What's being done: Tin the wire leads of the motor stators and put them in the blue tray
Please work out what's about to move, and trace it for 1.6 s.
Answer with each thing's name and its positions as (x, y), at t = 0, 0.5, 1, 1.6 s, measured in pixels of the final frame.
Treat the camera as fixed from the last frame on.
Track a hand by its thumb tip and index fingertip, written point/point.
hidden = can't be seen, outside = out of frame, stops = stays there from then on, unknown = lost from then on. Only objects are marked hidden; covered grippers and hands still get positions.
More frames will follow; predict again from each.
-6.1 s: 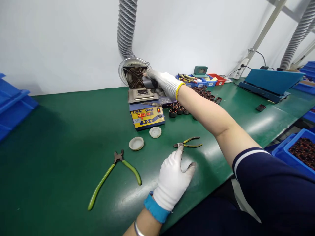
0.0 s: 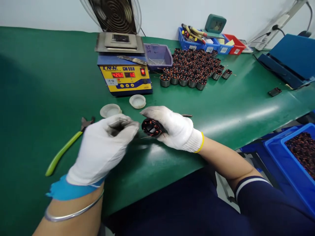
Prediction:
copper-wound motor stator: (153, 127) (156, 120) (154, 123) (153, 94)
right hand: (156, 132)/(139, 114) (159, 127)/(145, 106) (158, 128)/(144, 109) (156, 103)/(144, 84)

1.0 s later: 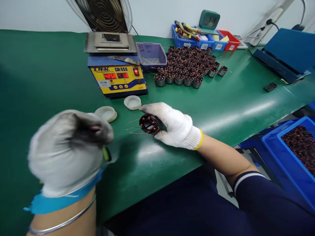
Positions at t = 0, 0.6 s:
copper-wound motor stator: (150, 124) (149, 93)
left hand: (85, 111)/(94, 129) (159, 132)/(154, 138)
right hand: (155, 129)/(139, 110) (153, 103)/(139, 84)

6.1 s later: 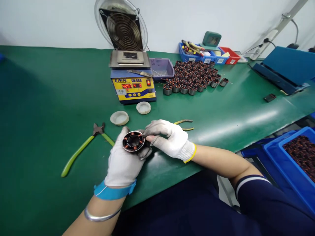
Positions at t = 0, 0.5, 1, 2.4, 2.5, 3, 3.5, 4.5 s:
copper-wound motor stator: (133, 142) (132, 149) (147, 140) (158, 143) (158, 140) (159, 145) (167, 128) (155, 100)
left hand: (133, 123)/(141, 135) (154, 155)/(155, 147) (140, 126)/(160, 137) (148, 142)/(143, 149) (135, 139)/(131, 151) (111, 142)/(117, 160) (139, 142)/(137, 144) (174, 161)/(169, 164)
right hand: (147, 139)/(146, 137) (145, 141)/(140, 137) (144, 140)/(148, 136) (165, 145)/(150, 133) (167, 144)/(151, 131) (168, 149)/(153, 135) (163, 138)/(157, 119) (150, 104)/(144, 94)

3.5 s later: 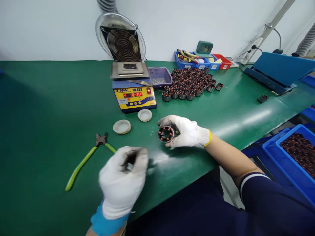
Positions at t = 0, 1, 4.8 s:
copper-wound motor stator: (166, 134) (154, 107) hidden
left hand: (144, 150)/(142, 152) (178, 167)/(173, 170) unknown
right hand: (166, 144)/(159, 126) (150, 112)/(144, 102) unknown

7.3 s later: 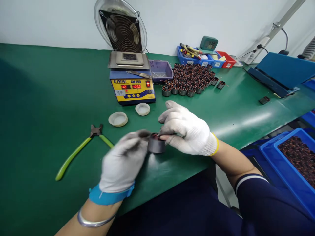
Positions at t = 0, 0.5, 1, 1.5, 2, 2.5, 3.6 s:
copper-wound motor stator: (157, 144) (146, 147) (148, 136) (143, 130) (156, 138) (158, 133) (159, 115)
left hand: (141, 136)/(137, 139) (135, 129)/(138, 133) (142, 129)/(151, 131) (144, 137)/(142, 127) (146, 139)/(138, 116) (142, 134)/(138, 137) (134, 128)/(133, 132)
right hand: (160, 137)/(162, 138) (154, 141)/(157, 139) (176, 116)/(177, 119) (141, 149)/(148, 121) (156, 142)/(149, 127) (159, 138)/(153, 124) (161, 124)/(157, 109)

